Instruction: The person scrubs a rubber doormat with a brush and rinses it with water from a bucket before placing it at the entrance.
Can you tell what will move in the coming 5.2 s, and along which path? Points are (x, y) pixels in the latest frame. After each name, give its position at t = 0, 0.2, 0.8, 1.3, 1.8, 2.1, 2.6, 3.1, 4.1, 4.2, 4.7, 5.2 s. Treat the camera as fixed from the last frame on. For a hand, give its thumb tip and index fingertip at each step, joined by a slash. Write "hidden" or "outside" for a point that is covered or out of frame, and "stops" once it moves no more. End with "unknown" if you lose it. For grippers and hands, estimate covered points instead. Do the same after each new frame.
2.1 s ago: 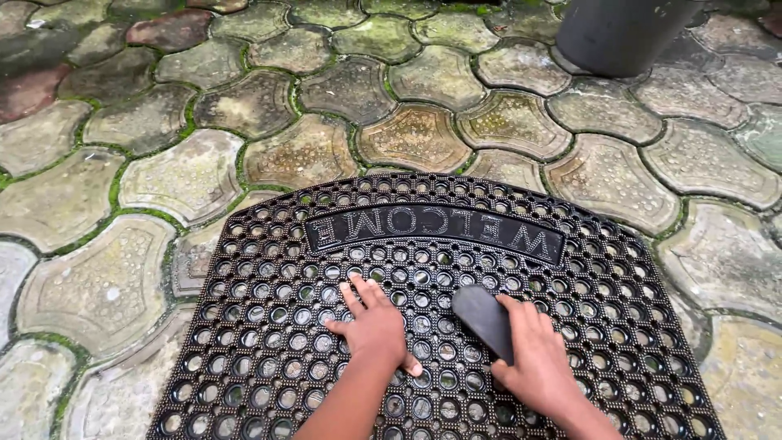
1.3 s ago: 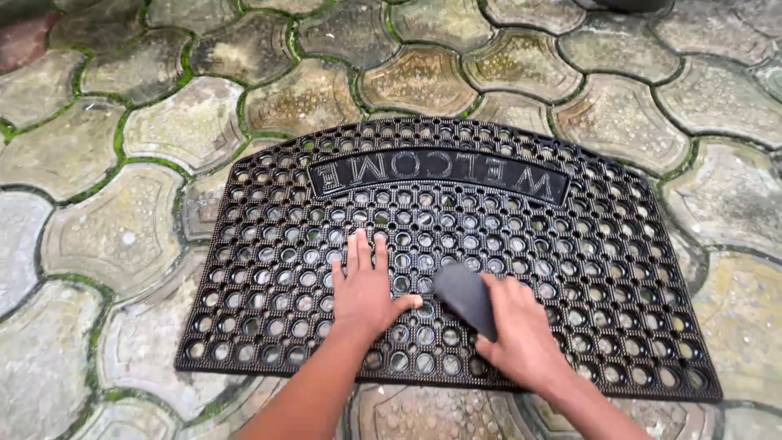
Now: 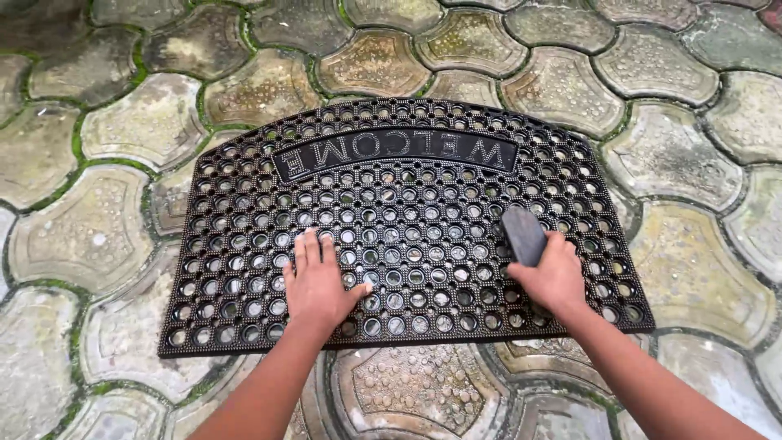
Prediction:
dark scrub brush: (529, 248) (505, 271) (530, 258) (460, 274) (476, 283) (481, 284) (483, 239) (474, 273) (485, 272) (477, 241) (491, 283) (487, 223)
left hand: (367, 287)/(321, 233) (366, 291)/(318, 237) (379, 325)/(312, 245) (369, 330)/(313, 247) (368, 334)/(316, 248) (369, 333)/(318, 246) (367, 336)/(318, 248) (366, 331)/(317, 246) (371, 335)/(323, 242) stops
right hand: (510, 270)/(550, 231) (511, 303)/(523, 244) (508, 276)/(548, 238) (461, 297)/(486, 249) (473, 311)/(480, 238) (481, 314)/(483, 241) (483, 269)/(492, 210) (486, 306)/(479, 235) (496, 300)/(478, 243) (480, 273)/(471, 222) (502, 299)/(481, 234) (469, 236)/(491, 197)

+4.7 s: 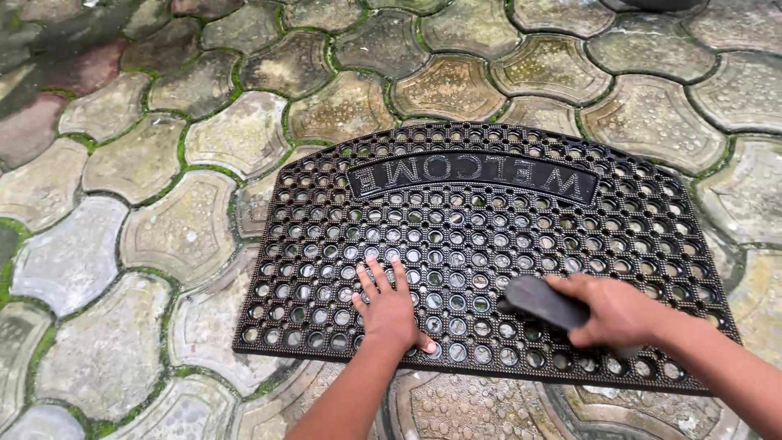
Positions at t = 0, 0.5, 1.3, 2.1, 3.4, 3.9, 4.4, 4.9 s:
dark scrub brush: (561, 312) (556, 247) (567, 329) (550, 291) (471, 294) (480, 297) (490, 292) (495, 294)
left hand: (434, 353)/(389, 256) (435, 357)/(387, 258) (437, 353)/(387, 259) (518, 243)/(502, 231) (422, 335)/(374, 265) (411, 348)/(372, 263) (403, 356)/(378, 259) (401, 356)/(380, 260)
right hand: (574, 330)/(550, 259) (537, 260)/(560, 221) (559, 335)/(546, 303) (542, 272)/(527, 264) (468, 320)/(451, 257) (483, 323)/(469, 265) (490, 315)/(477, 263) (493, 319)/(497, 263)

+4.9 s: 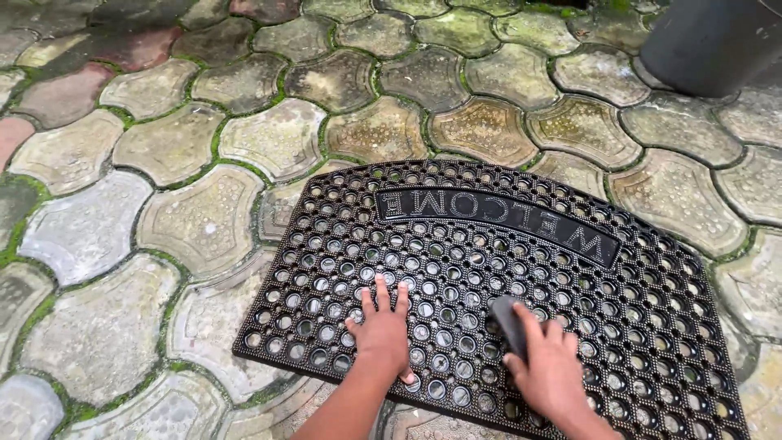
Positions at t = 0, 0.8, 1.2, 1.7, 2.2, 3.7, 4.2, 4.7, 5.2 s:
dark scrub brush: (516, 335) (546, 336) (575, 331) (570, 313) (568, 301) (427, 293) (408, 289) (399, 300) (405, 306)
left hand: (412, 385)/(402, 282) (415, 383)/(405, 282) (415, 381)/(406, 280) (414, 382)/(405, 282) (415, 382)/(407, 281) (406, 361)/(331, 293) (400, 372)/(328, 297) (396, 373)/(327, 294) (398, 372)/(331, 291)
right hand: (510, 360)/(521, 304) (541, 362)/(545, 311) (556, 346)/(586, 303) (559, 329)/(588, 286) (544, 303)/(586, 272) (408, 301)/(415, 266) (414, 334)/(380, 294) (402, 336)/(370, 293) (420, 327)/(394, 294)

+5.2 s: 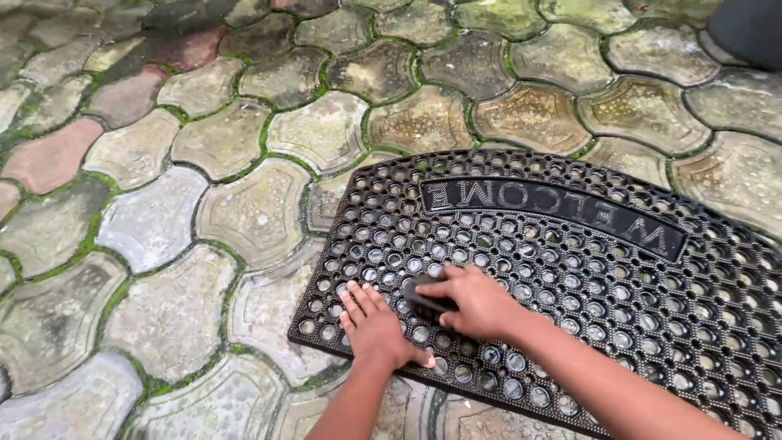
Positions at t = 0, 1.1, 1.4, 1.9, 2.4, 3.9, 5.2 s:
dark scrub brush: (442, 301) outside outside outside outside stops
left hand: (431, 365)/(360, 284) (700, 359)/(683, 314) outside outside (627, 355)/(645, 287) (516, 422)/(470, 320) unknown
right hand: (454, 320)/(425, 287) outside outside outside outside (776, 385)/(727, 375) unknown

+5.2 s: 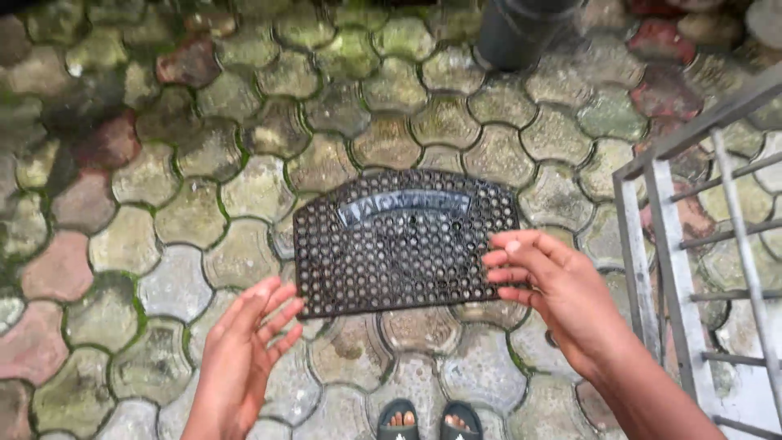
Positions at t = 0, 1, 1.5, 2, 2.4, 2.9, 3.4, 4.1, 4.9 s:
left hand: (259, 290)/(278, 277) (309, 243)/(298, 225) unknown
right hand: (515, 240)/(496, 240) outside (772, 98)/(722, 103) outside/(748, 33) outside outside outside outside outside

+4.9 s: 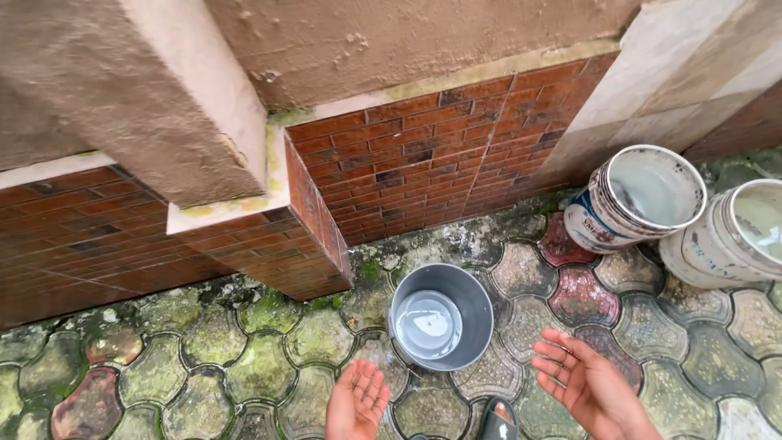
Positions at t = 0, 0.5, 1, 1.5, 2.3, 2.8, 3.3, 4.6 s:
gray plastic bucket: (440, 318) (440, 318) (446, 316) (460, 298) (458, 327) (538, 315) (588, 333) (673, 264)
left hand: (352, 363)/(362, 362) (420, 358)/(415, 364) (434, 352)/(415, 364) (446, 331)/(431, 338) (399, 385)/(386, 383) (441, 338)/(429, 333) (493, 295)/(496, 289) (668, 180)/(666, 162)
right hand: (568, 340)/(544, 336) (533, 322)/(525, 325) (526, 335)/(513, 339) (527, 322)/(511, 324) (575, 334)/(579, 326) (641, 357)/(629, 359) (635, 392)/(649, 400) (766, 269)/(741, 297)

